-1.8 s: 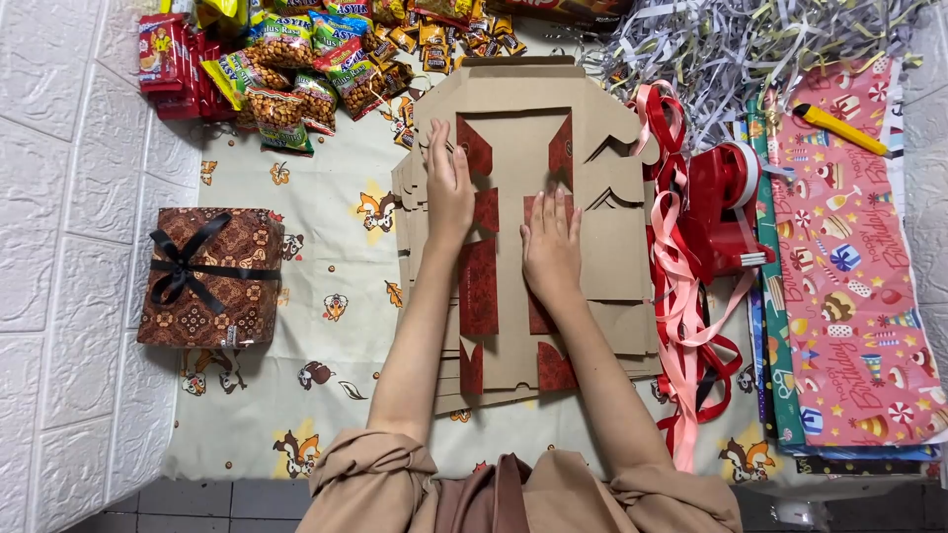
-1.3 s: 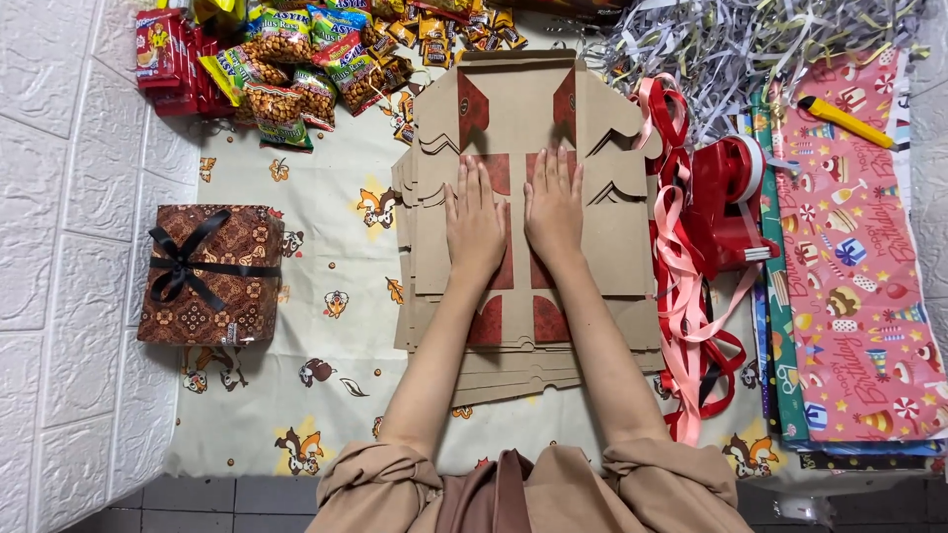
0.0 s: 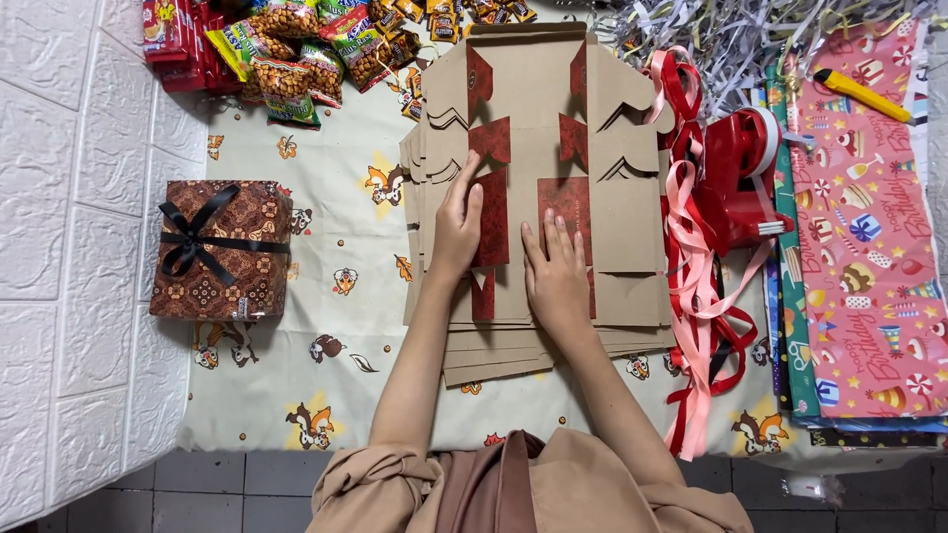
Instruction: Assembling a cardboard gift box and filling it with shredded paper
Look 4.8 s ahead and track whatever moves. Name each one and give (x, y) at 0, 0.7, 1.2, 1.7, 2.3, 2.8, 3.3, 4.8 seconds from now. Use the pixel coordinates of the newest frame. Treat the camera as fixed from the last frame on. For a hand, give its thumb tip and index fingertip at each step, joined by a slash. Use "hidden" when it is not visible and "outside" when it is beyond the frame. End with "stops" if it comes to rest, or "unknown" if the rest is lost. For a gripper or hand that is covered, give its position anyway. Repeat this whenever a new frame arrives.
red-patterned folding cardboard box: (529, 190) (521, 183) (527, 183) (533, 185) (531, 188) (540, 162) (571, 157) (539, 224)
left hand: (479, 186)/(479, 154) (453, 208)/(436, 167) (449, 206)/(440, 171) (507, 228)/(509, 194) (508, 222)/(508, 198) (481, 147)/(461, 112) (496, 160)/(460, 101) (475, 141)/(467, 142)
right hand: (526, 259)/(522, 227) (481, 282)/(465, 233) (467, 324)/(465, 256) (605, 181)/(598, 164) (562, 149)/(595, 126) (591, 128)/(609, 105) (643, 134)/(693, 76) (585, 143)/(589, 121)

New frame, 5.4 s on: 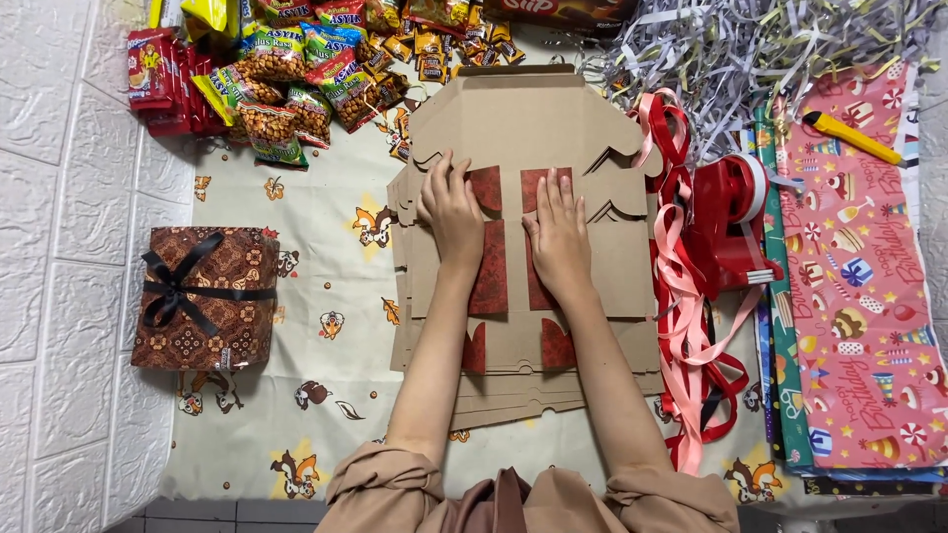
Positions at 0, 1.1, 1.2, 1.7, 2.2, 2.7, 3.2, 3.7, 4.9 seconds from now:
left hand: (468, 184)/(468, 163) (505, 220)/(493, 186) (505, 221)/(493, 187) unknown
right hand: (521, 218)/(539, 181) (527, 216)/(541, 181) (527, 217)/(540, 181) (526, 220)/(539, 183) (526, 222)/(539, 184) (525, 222)/(539, 185) (526, 248)/(531, 213) (517, 295)/(520, 260) (575, 215)/(573, 200)

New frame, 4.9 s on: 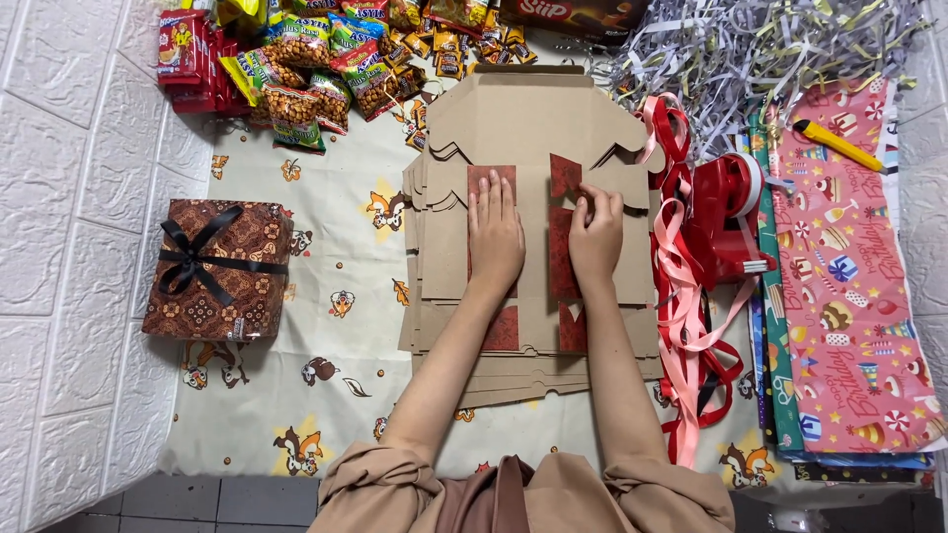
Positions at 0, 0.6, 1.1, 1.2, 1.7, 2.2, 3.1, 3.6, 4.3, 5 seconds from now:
red-patterned folding cardboard box: (530, 258) (533, 254) (530, 253) (537, 255) (538, 214) (528, 226) (528, 207) (521, 208) (530, 198) (537, 196)
left hand: (514, 216)/(506, 181) (515, 211)/(491, 175) (450, 177)/(454, 164) (438, 166)/(446, 159) (483, 188)/(450, 143) (505, 213)/(492, 178) (442, 204)/(453, 190) (435, 205)/(451, 198) (437, 231)/(443, 218) (476, 252)/(474, 244)
right hand: (584, 202)/(582, 189) (586, 200)/(586, 191) (600, 188)/(596, 169) (617, 178)/(615, 169) (592, 177)/(616, 134) (547, 207)/(558, 180) (596, 222)/(600, 184) (460, 340)/(516, 255) (473, 314)/(488, 241) (499, 297)/(502, 292)

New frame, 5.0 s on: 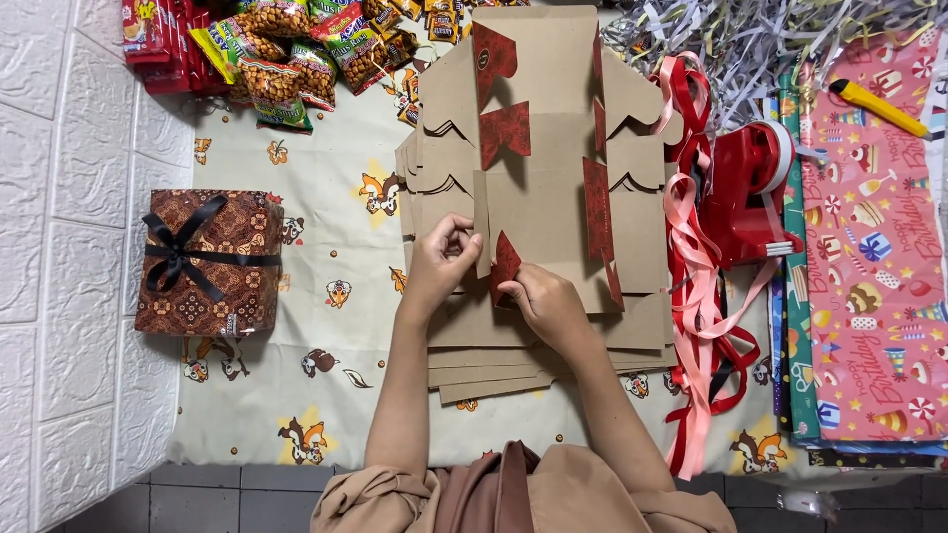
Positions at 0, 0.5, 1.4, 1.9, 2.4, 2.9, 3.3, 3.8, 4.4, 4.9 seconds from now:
red-patterned folding cardboard box: (542, 175) (542, 175) (550, 177) (568, 186) (567, 179) (567, 176) (566, 176) (566, 173) (605, 152) (491, 239)
left hand: (477, 237)/(475, 228) (475, 235)/(478, 229) (483, 245)/(488, 241) (503, 263)/(507, 250) (508, 255)/(504, 239) (502, 244)/(503, 246) (499, 247)/(503, 254) (497, 233)/(518, 247) (385, 215)/(415, 213) (323, 273)/(334, 261)
right hand: (502, 285)/(506, 278) (508, 282)/(511, 281) (514, 278)/(517, 284) (521, 266)/(527, 277) (517, 262)/(519, 251) (521, 253)/(518, 233) (515, 250)/(512, 233) (506, 260)/(509, 234) (596, 272)/(583, 245) (587, 305)/(573, 291)

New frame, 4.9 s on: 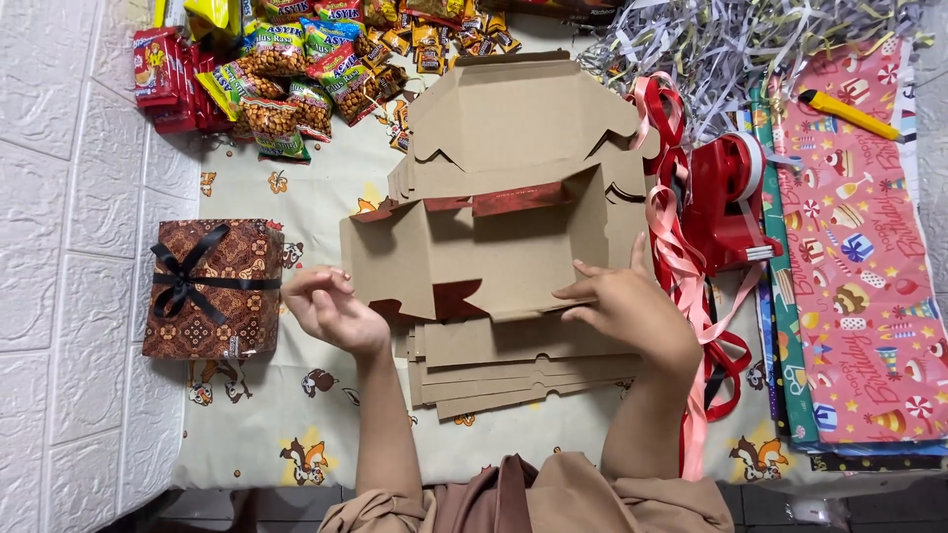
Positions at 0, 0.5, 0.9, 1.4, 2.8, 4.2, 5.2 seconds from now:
red-patterned folding cardboard box: (477, 255) (478, 257) (479, 253) (479, 258) (481, 275) (483, 279) (501, 194)
left hand: (315, 292)/(326, 280) (534, 269)/(530, 254) (538, 315)/(545, 302) (548, 326)/(543, 308) (507, 183)/(514, 187) (520, 197)/(520, 178) (424, 233)/(422, 224)
right hand: (572, 315)/(558, 302) (578, 195)/(586, 151) (578, 193)/(587, 144) (577, 186)/(561, 178) (563, 194)/(560, 183) (555, 205)/(537, 197) (534, 224)/(536, 212)

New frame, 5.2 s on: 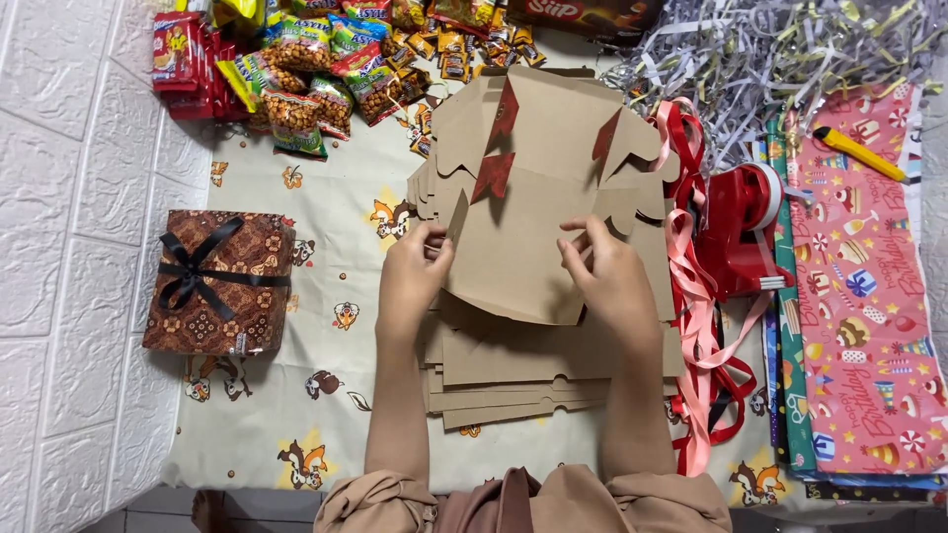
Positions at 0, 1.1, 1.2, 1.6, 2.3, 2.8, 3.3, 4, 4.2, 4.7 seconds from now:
red-patterned folding cardboard box: (530, 210) (550, 259) (548, 260) (552, 267) (528, 229) (541, 228) (559, 248) (556, 254) stops
left hand: (447, 243)/(446, 233) (467, 258)/(475, 253) (469, 259)/(479, 254) (472, 259)/(476, 252) (475, 270)/(480, 265) (585, 206)/(608, 184) (595, 183)/(604, 177) (622, 221)/(617, 215) (618, 226)/(615, 219) (615, 219)/(610, 213)
right hand: (564, 243)/(565, 231) (487, 237)/(495, 237) (483, 245)/(487, 243) (496, 267)/(482, 260) (589, 252)/(638, 191) (621, 246)/(626, 213) (634, 253)/(643, 239) (639, 277)/(625, 243) (634, 275)/(621, 250) (636, 269)/(621, 251)

